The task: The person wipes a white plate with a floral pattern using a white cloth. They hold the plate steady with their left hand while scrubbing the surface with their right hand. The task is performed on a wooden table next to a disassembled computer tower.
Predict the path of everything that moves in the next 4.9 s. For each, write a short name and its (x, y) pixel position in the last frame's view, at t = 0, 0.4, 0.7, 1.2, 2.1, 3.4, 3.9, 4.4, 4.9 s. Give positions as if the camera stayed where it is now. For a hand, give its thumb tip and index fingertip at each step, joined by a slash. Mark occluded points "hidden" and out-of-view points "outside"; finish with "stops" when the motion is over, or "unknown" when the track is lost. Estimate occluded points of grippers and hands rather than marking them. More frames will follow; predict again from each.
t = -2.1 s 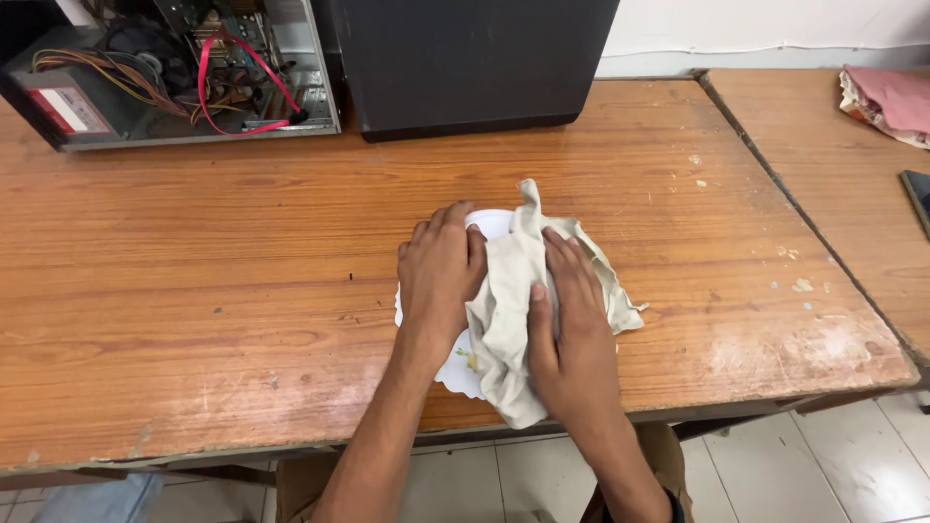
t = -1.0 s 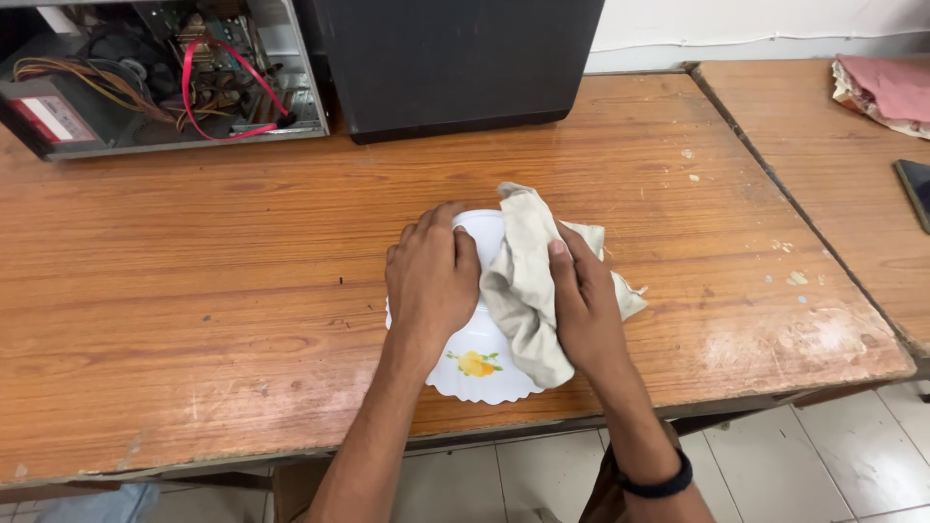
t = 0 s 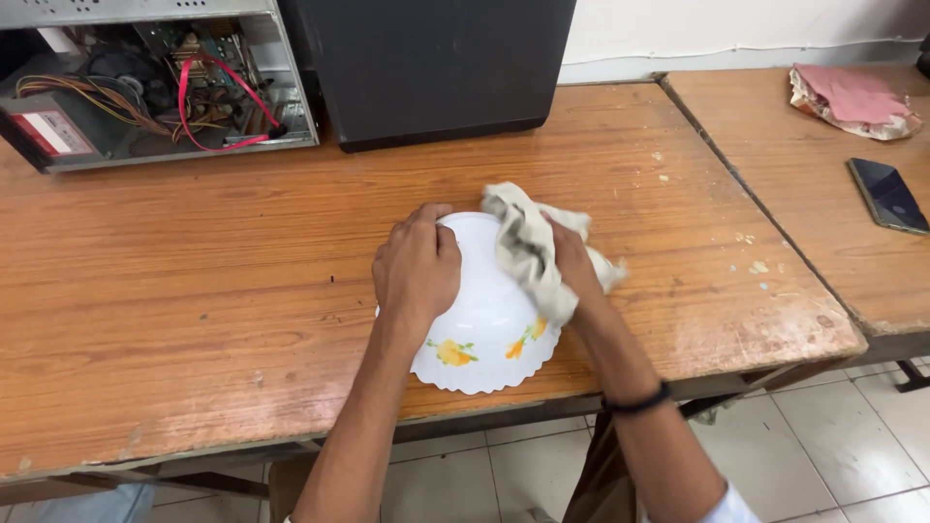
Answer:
white floral bowl-shaped plate: (471, 302) (479, 306) (467, 303) (469, 296) (470, 299) (470, 294) (474, 276) (474, 282) (472, 286)
off-white cloth: (546, 253) (528, 290) (497, 241) (547, 286) (543, 271) (550, 272) (561, 259) (553, 278) (532, 227)
left hand: (441, 230)/(442, 213) (443, 232)/(448, 214) (442, 234)/(443, 215) (432, 225)/(440, 207) (437, 229)/(442, 211) (477, 225)/(452, 212) (477, 198)/(477, 182) (463, 201)/(450, 208) (472, 198)/(467, 209)
right hand: (515, 263)/(535, 219) (502, 263)/(531, 218) (467, 202)/(471, 203) (539, 263)/(541, 229) (517, 246)/(517, 225) (526, 247)/(535, 223) (539, 222)/(526, 224) (541, 245)/(543, 225) (514, 225)/(512, 200)

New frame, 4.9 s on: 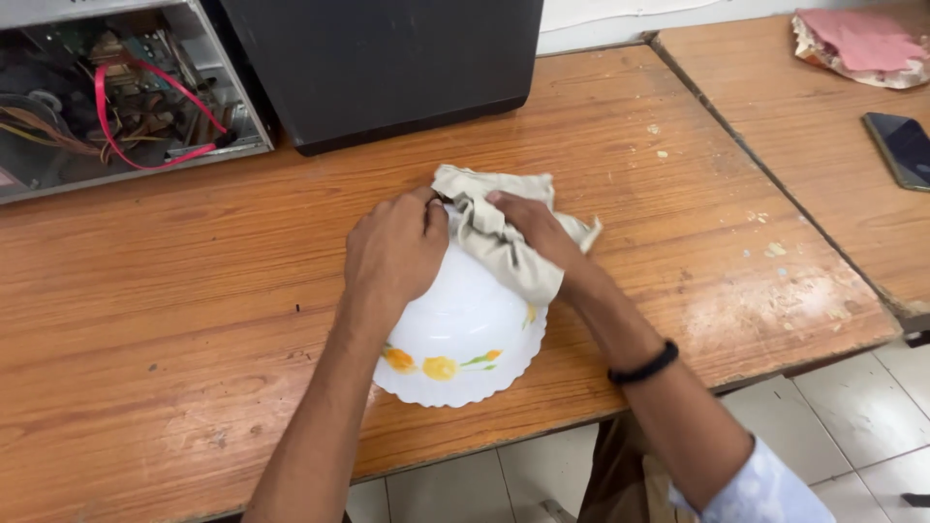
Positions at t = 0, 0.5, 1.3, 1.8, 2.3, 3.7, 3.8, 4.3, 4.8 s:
white floral bowl-shaped plate: (448, 305) (453, 318) (453, 319) (447, 321) (445, 306) (449, 316) (452, 314) (437, 315) (435, 328)
off-white cloth: (511, 228) (568, 311) (531, 248) (552, 339) (500, 216) (494, 227) (501, 226) (546, 341) (479, 234)
left hand: (436, 204)/(433, 215) (432, 242)/(412, 226) (417, 239)/(422, 213) (419, 258)/(373, 235) (401, 245)/(385, 212) (433, 237)/(419, 212) (433, 236)/(419, 213) (430, 246)/(386, 227) (431, 266)/(392, 230)
right hand: (489, 229)/(485, 197) (546, 288)/(546, 251) (512, 262)/(503, 217) (507, 334)/(544, 272) (470, 231)/(460, 203) (472, 217)/(460, 205) (482, 225)/(466, 202) (502, 324)/(522, 271) (475, 233)/(463, 203)

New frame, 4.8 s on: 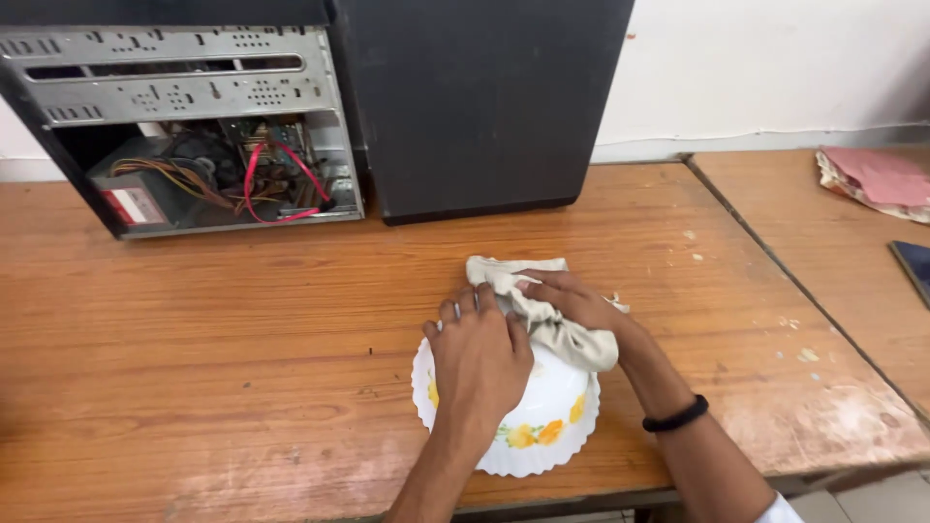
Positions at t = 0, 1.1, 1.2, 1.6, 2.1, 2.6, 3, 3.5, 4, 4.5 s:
white floral bowl-shaped plate: (506, 381) (521, 368) (517, 369) (523, 382) (521, 379) (518, 366) (532, 369) (534, 375) (530, 378) (541, 408)
off-white cloth: (543, 307) (567, 297) (552, 289) (581, 307) (614, 411) (564, 303) (600, 314) (601, 379) (619, 346) (621, 348)
left hand: (509, 326)/(479, 292) (534, 310)/(503, 281) (537, 303)/(505, 270) (542, 310)/(512, 277) (542, 320)/(496, 284) (525, 318)/(508, 279) (479, 293)/(485, 279) (494, 300)/(498, 281) (459, 318)/(472, 302) (533, 393)/(540, 349)
right hand: (541, 305)/(532, 278) (550, 273)/(539, 267) (544, 269)/(526, 272) (566, 320)/(557, 290) (587, 381)/(597, 344) (541, 281)/(526, 270) (571, 298)/(558, 288) (542, 343)/(544, 298) (590, 298)/(575, 294) (599, 308)/(578, 301)

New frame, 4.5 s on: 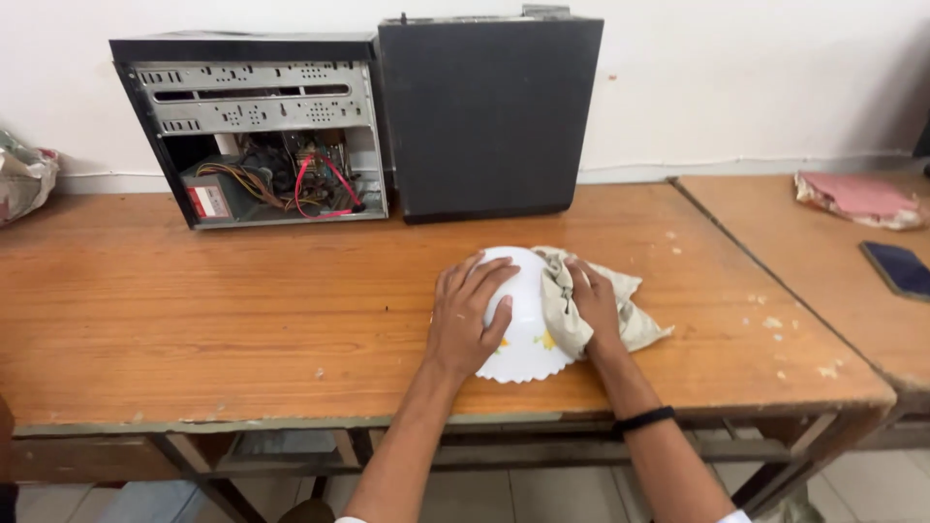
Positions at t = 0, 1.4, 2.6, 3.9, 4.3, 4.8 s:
white floral bowl-shaped plate: (513, 314) (491, 321) (508, 325) (495, 332) stops
off-white cloth: (590, 301) (582, 336) (492, 255) (543, 302) (577, 320) (566, 318)
left hand: (506, 300)/(513, 271) (497, 284)/(502, 279) (535, 295)/(516, 255) (503, 288)/(484, 266) (497, 287)/(479, 263) (491, 286)/(485, 260)
right hand: (570, 265)/(556, 265) (563, 300)/(557, 291) (434, 299)/(428, 278) (525, 268)/(528, 258) (558, 282)/(556, 271) (550, 261)/(549, 249)

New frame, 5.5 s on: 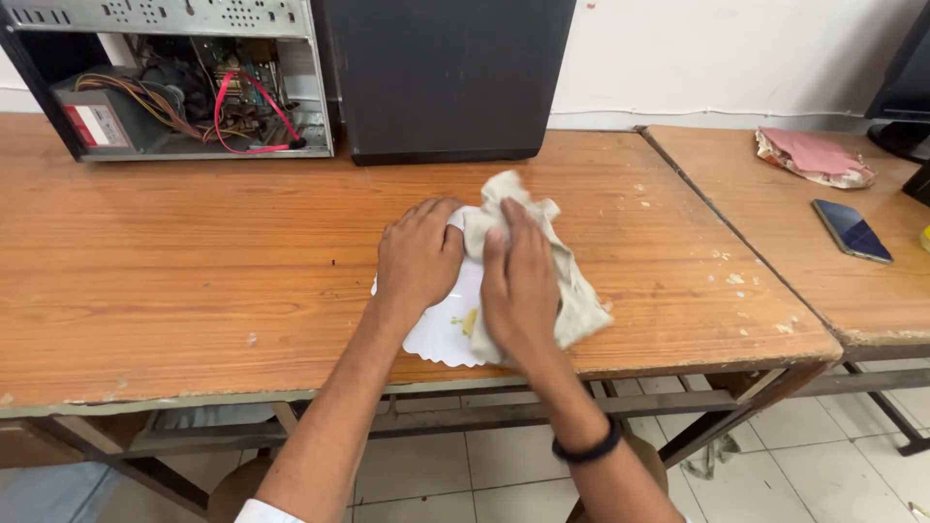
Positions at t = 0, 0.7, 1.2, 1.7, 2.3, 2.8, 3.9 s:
off-white cloth: (529, 273) (554, 299) (541, 265) (545, 261) (536, 236) (538, 278) (539, 290)
left hand: (449, 227)/(454, 203) (431, 229)/(395, 222) (440, 208)/(437, 199) (435, 213)/(423, 209) (480, 207)/(480, 203) (462, 204)/(467, 202) (458, 202)/(462, 202)
right hand: (492, 231)/(514, 193) (532, 244)/(533, 228) (511, 206)/(517, 195) (519, 213)/(507, 230) (554, 200)/(545, 174) (497, 259)/(506, 223) (495, 251)/(503, 223)

